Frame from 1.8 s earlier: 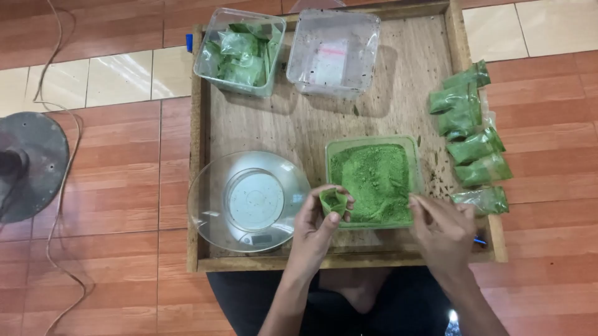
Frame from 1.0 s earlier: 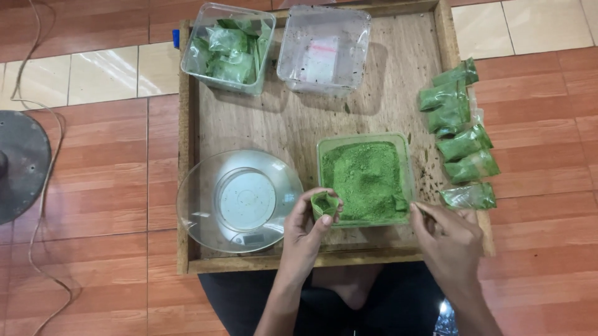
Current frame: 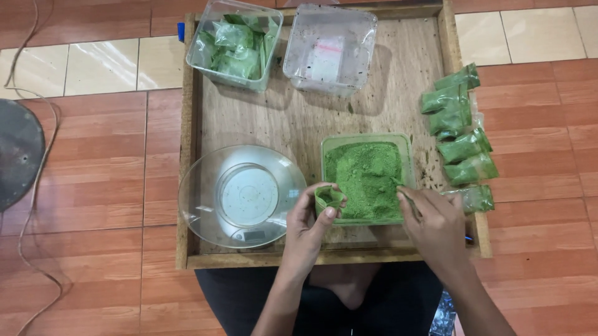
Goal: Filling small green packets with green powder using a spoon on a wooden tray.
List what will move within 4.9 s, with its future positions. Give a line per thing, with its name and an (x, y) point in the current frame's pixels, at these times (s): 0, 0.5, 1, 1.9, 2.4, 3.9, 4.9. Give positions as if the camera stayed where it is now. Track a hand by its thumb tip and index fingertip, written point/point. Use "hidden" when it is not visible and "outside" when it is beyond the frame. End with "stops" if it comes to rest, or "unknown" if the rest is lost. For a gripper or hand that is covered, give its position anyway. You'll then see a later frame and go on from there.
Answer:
green plastic spoon: (396, 184) (390, 189) (381, 203) (421, 180) (388, 203) (416, 206) (422, 186)
small green packet: (329, 200) (327, 200) (326, 201) (359, 205) (365, 201) (369, 203) (275, 174)
left hand: (335, 207)/(334, 187) (334, 207)/(333, 187) (333, 208)/(330, 187) (372, 221)/(360, 187) (380, 210)/(370, 180) (382, 215)/(373, 185) (287, 180)/(273, 161)
right hand: (399, 199)/(399, 191) (395, 198)/(395, 191) (381, 214)/(378, 207) (443, 181)/(436, 177) (404, 210)/(402, 201) (429, 210)/(421, 199) (434, 188)/(427, 180)

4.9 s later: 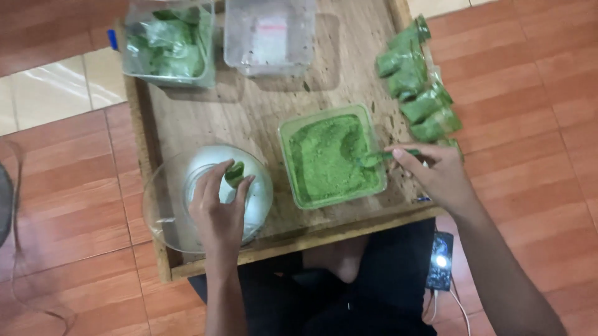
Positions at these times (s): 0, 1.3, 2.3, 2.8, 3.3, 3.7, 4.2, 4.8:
green plastic spoon: (385, 156) (374, 155) (371, 169) (370, 173) (377, 159) (370, 177) (355, 167) (363, 165)
small green packet: (235, 174) (234, 177) (234, 177) (237, 176) (224, 180) (207, 229) (311, 242) (310, 237)
left hand: (250, 177)/(230, 160) (201, 266)/(216, 288) (193, 273)/(212, 281) (260, 179)/(227, 156) (240, 187)/(219, 169) (229, 237)/(204, 214) (329, 249)/(312, 228) (329, 249)/(314, 223)
right hand: (397, 156)/(389, 149) (380, 158)/(376, 148) (380, 169)/(377, 161) (382, 171)/(377, 164) (385, 161)/(381, 155) (374, 178)/(370, 181) (355, 168)/(369, 176) (355, 182)/(381, 174)

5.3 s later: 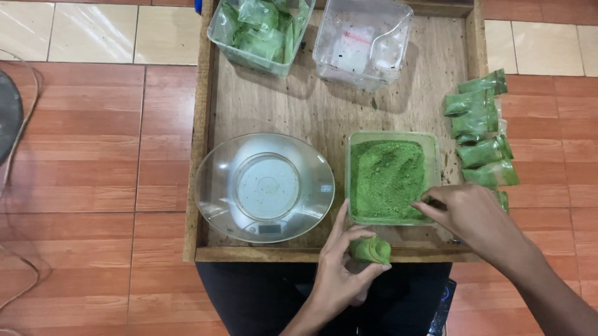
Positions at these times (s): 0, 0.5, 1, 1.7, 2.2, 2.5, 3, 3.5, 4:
green plastic spoon: (425, 199) (423, 199) (420, 195) (435, 188) (427, 203) (428, 203) (422, 206) (462, 200) (422, 203)
small green packet: (371, 250) (373, 251) (373, 252) (364, 266) (382, 248) (386, 241) (388, 231) (409, 202) (399, 197)
left hand: (388, 266)/(374, 235) (390, 266)/(377, 235) (390, 266)/(377, 237) (382, 279)/(367, 252) (401, 264)/(385, 230) (404, 256)/(389, 225) (405, 246)/(390, 215) (416, 218)/(404, 183) (411, 212)/(405, 179)
right hand: (416, 211)/(429, 211) (420, 206)/(431, 206) (415, 204)/(428, 204) (433, 198)/(435, 188) (432, 204)/(433, 197) (433, 208)/(431, 202) (432, 208)/(429, 202) (482, 198)/(476, 192) (422, 222)/(428, 217)

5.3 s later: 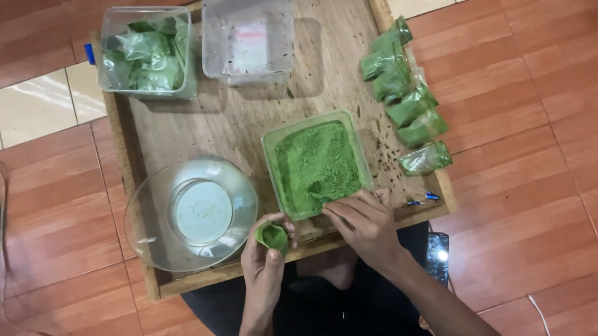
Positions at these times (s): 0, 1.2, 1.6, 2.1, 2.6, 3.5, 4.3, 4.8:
green plastic spoon: (323, 196) (340, 183) (332, 198) (368, 180) (349, 192) (344, 184) (350, 187) (350, 187)
small green packet: (273, 237) (317, 187) (309, 194) (205, 199) (216, 183) (216, 188) stops
left hand: (274, 249)/(284, 217) (332, 199)/(312, 168) (328, 207)/(310, 173) (222, 202)/(199, 182) (235, 188)/(199, 165) (282, 268)/(281, 262) (306, 260)/(302, 254) (305, 245)/(300, 245)
right hand: (323, 211)/(325, 205) (358, 174)/(358, 173) (355, 197)/(356, 189) (389, 168)/(391, 165) (363, 181)/(365, 179) (371, 178)/(373, 161) (395, 214)/(403, 204) (379, 211)/(381, 210)

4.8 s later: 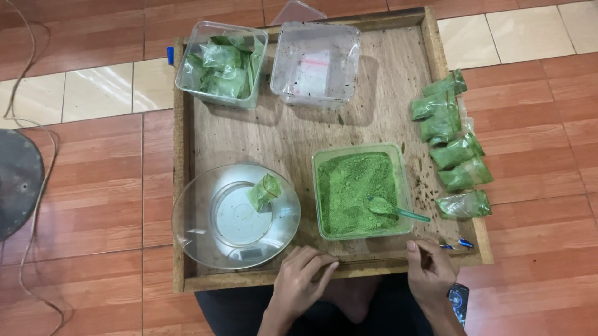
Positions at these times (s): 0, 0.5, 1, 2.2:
small green packet: (264, 191) (264, 191) (261, 194) (473, 181)
right hand: (411, 244)/(412, 243) (413, 244)/(413, 244) (285, 196)/(257, 181) (488, 192)/(478, 180)

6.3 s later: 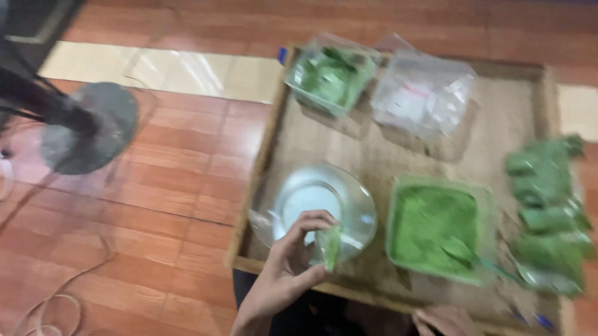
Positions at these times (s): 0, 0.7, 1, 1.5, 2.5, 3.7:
green plastic spoon: (478, 260) (478, 260) (478, 260) (478, 260) (478, 260) (485, 232)
small green packet: (328, 246) (367, 319) (349, 328) outside (362, 332) (365, 313)
left hand: (333, 263)/(334, 230) outside/(382, 296) outside/(362, 303) outside/(341, 313) outside/(375, 320) (380, 334)/(371, 295)
right hand: (424, 323)/(422, 312) outside/(407, 332) outside outside outside (492, 242)/(491, 228)

